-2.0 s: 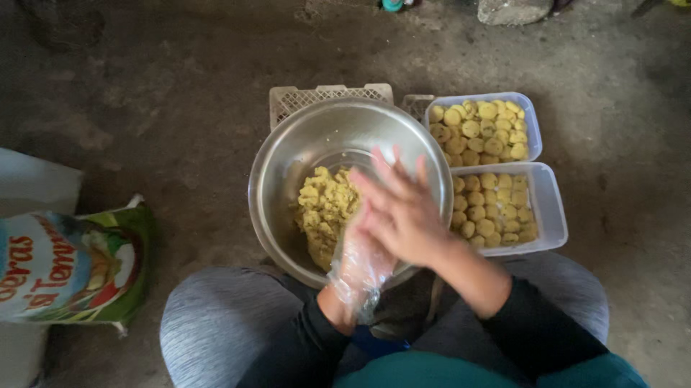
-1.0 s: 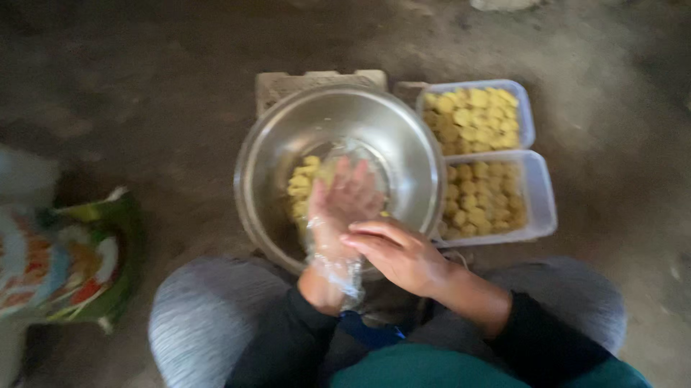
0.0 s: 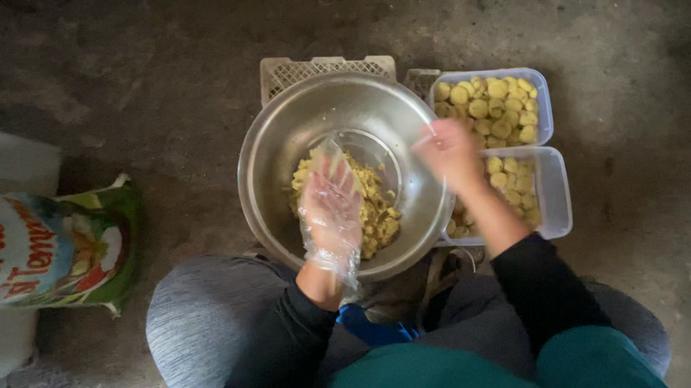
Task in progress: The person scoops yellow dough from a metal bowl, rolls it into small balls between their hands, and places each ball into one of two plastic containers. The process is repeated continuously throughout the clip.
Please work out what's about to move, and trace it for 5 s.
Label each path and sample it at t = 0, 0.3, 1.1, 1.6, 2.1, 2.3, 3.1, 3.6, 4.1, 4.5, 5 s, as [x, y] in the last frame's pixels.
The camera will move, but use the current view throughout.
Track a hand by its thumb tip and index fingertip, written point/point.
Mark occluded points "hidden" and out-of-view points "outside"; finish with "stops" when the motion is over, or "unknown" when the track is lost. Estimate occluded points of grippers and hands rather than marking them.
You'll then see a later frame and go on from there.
small yellow dough ball: hidden hidden [403, 185] [412, 186] [423, 186] [429, 186] [445, 184] [436, 184] [435, 202] [448, 213] [389, 227]
left hand: [310, 176]/[326, 156] [307, 176]/[325, 156] [379, 190]/[388, 179] [386, 189]/[393, 187] [377, 194]/[382, 180] [375, 202]/[379, 176] [365, 190]/[372, 175] [354, 184]/[374, 169] [352, 182]/[374, 168] [368, 189]/[394, 182] [367, 195]/[409, 191]
right hand: [421, 147]/[426, 135] [370, 202]/[360, 171] [395, 196]/[393, 179] [413, 189]/[407, 180] [425, 176]/[423, 181] [445, 164]/[428, 181] [465, 144]/[448, 170] [447, 161]/[430, 158] [462, 144]/[440, 192] [478, 169]/[458, 209] [362, 211]/[360, 172]

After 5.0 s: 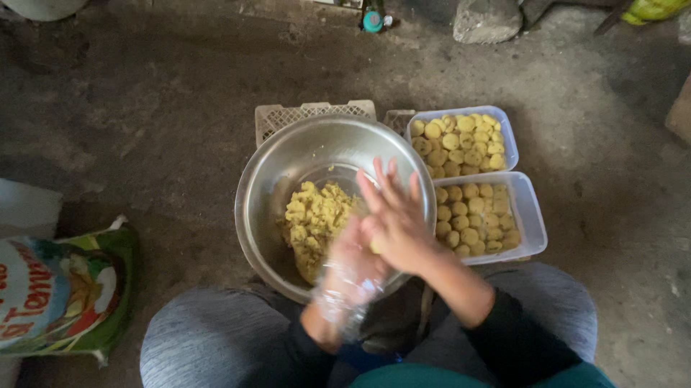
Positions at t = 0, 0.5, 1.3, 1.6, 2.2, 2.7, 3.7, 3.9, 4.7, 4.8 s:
small yellow dough ball: [375, 247] [372, 246] [368, 245] [360, 249] [504, 190] stops
small yellow dough ball: hidden hidden hidden hidden hidden hidden hidden hidden [408, 201] [396, 212]
left hand: [350, 216]/[387, 210] [343, 251]/[352, 199] [328, 200]/[373, 177] [317, 205]/[358, 176] [316, 201]/[346, 180] [305, 203]/[331, 183] [361, 205]/[371, 201] [369, 204]/[379, 200] [384, 205]/[384, 197] [383, 207]/[383, 206]
right hand: [347, 231]/[342, 196] [332, 273]/[310, 230] [407, 230]/[386, 191] [365, 255]/[360, 231] [481, 208]/[488, 201] [435, 188]/[444, 175] [394, 214]/[393, 208] [386, 215]/[382, 206] [398, 208]/[394, 191] [395, 213]/[390, 197]

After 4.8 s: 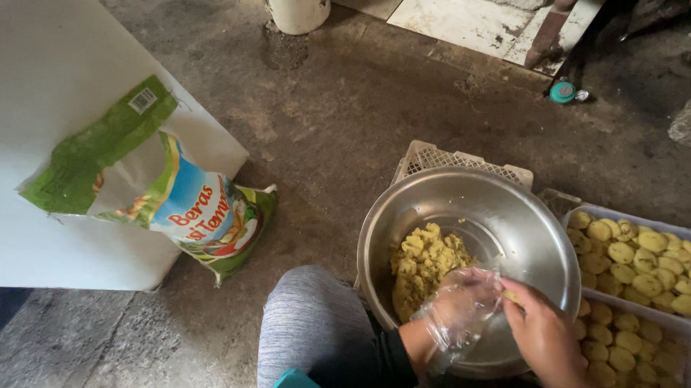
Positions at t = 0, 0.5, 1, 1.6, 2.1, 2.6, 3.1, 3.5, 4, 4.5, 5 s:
small yellow dough ball: [511, 296] [552, 295] [542, 303] [551, 307] [548, 311] hidden hidden hidden hidden [480, 324] [494, 319]
left hand: [497, 284]/[497, 284] [499, 292]/[495, 284] [491, 294]/[493, 268] [483, 288]/[476, 262] [469, 270]/[479, 271] [460, 267]/[491, 266] [469, 273]/[510, 279] [479, 285]/[520, 289] [482, 307]/[502, 286] [457, 262]/[509, 256] [456, 260]/[489, 254]
right hand: [509, 297]/[509, 277] [562, 274]/[531, 269] [568, 279]/[531, 286] [581, 271]/[543, 284] [587, 289]/[548, 294] [599, 276]/[572, 313] [545, 294]/[519, 286] [471, 288]/[491, 246] [459, 319]/[455, 280] [498, 317]/[493, 289] [500, 329]/[502, 308]

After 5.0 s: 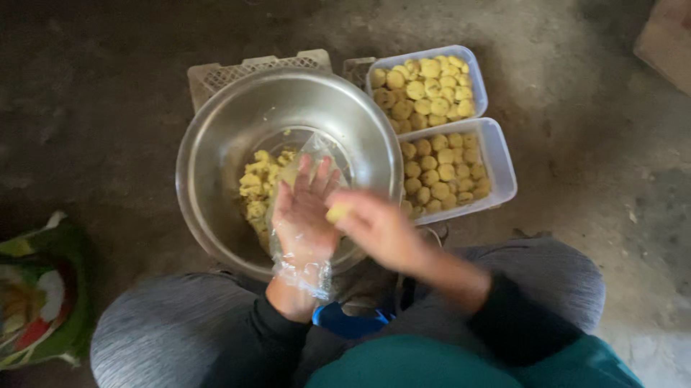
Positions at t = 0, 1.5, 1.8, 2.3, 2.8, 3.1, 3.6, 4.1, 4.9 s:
small yellow dough ball: hidden hidden hidden [338, 193] [356, 177] [377, 183] [381, 181] [374, 177] hidden
left hand: [277, 181]/[307, 157] [263, 189]/[283, 165] [308, 185]/[308, 175] [322, 191]/[336, 183] [311, 188]/[330, 185] [316, 191]/[322, 179] [315, 192]/[320, 175] [291, 185]/[314, 164] [285, 194]/[326, 173]
right hand: [345, 219]/[339, 200] [331, 231]/[323, 216] [346, 194]/[341, 188] [333, 211]/[329, 180] [349, 182]/[341, 167] [387, 143]/[369, 176] [381, 145]/[372, 169] [384, 153]/[363, 158] [296, 237]/[285, 190]

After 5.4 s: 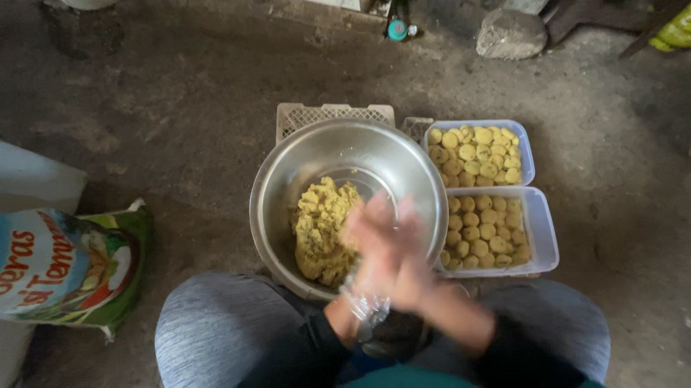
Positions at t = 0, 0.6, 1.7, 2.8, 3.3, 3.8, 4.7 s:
small yellow dough ball: hidden [385, 250] [513, 204] hidden hidden hidden hidden
small yellow dough ball: hidden hidden hidden hidden [395, 211] [398, 220] [436, 212]
left hand: [369, 225]/[397, 203] [364, 203]/[406, 190] [328, 203]/[352, 185] [309, 202]/[323, 179] [364, 211]/[369, 192] [389, 220]/[394, 211] [388, 224]/[392, 207]
right hand: [404, 229]/[397, 199] [424, 239]/[393, 199] [506, 197]/[518, 197] [378, 248]/[370, 226] [401, 212]/[396, 206] [395, 238]/[402, 199] [433, 194]/[416, 197]

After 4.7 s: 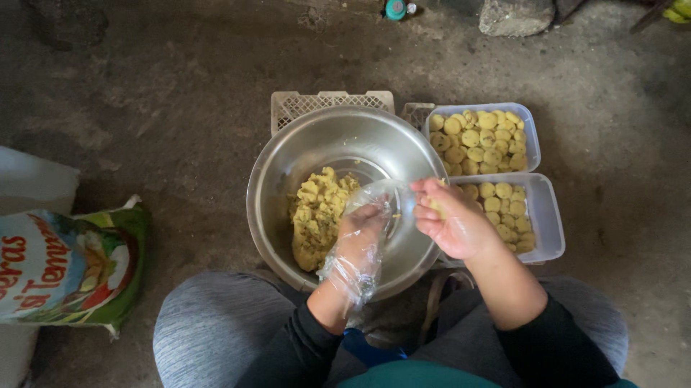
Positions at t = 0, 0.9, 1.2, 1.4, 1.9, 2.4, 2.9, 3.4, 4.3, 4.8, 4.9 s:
small yellow dough ball: [436, 200] [415, 208] [408, 209] [400, 201] [422, 203] [446, 198] [404, 206] [440, 205] hidden hidden hidden
left hand: [388, 214]/[392, 197] [396, 210]/[400, 207] [399, 214]/[396, 202] [388, 214]/[381, 200] [388, 206]/[395, 214] [377, 207]/[379, 188] [375, 201]/[393, 197] [365, 201]/[385, 192] [373, 206]/[403, 193] [359, 243]/[361, 201] [375, 238]/[383, 193]
right hand: [433, 183]/[416, 186] [422, 185]/[409, 195] [415, 187]/[399, 189] [398, 208]/[390, 195] [404, 211]/[402, 199] [465, 159]/[440, 191] [388, 203]/[383, 200] [462, 162]/[443, 195] [368, 217]/[368, 176] [360, 250]/[347, 214] [352, 268]/[337, 230]

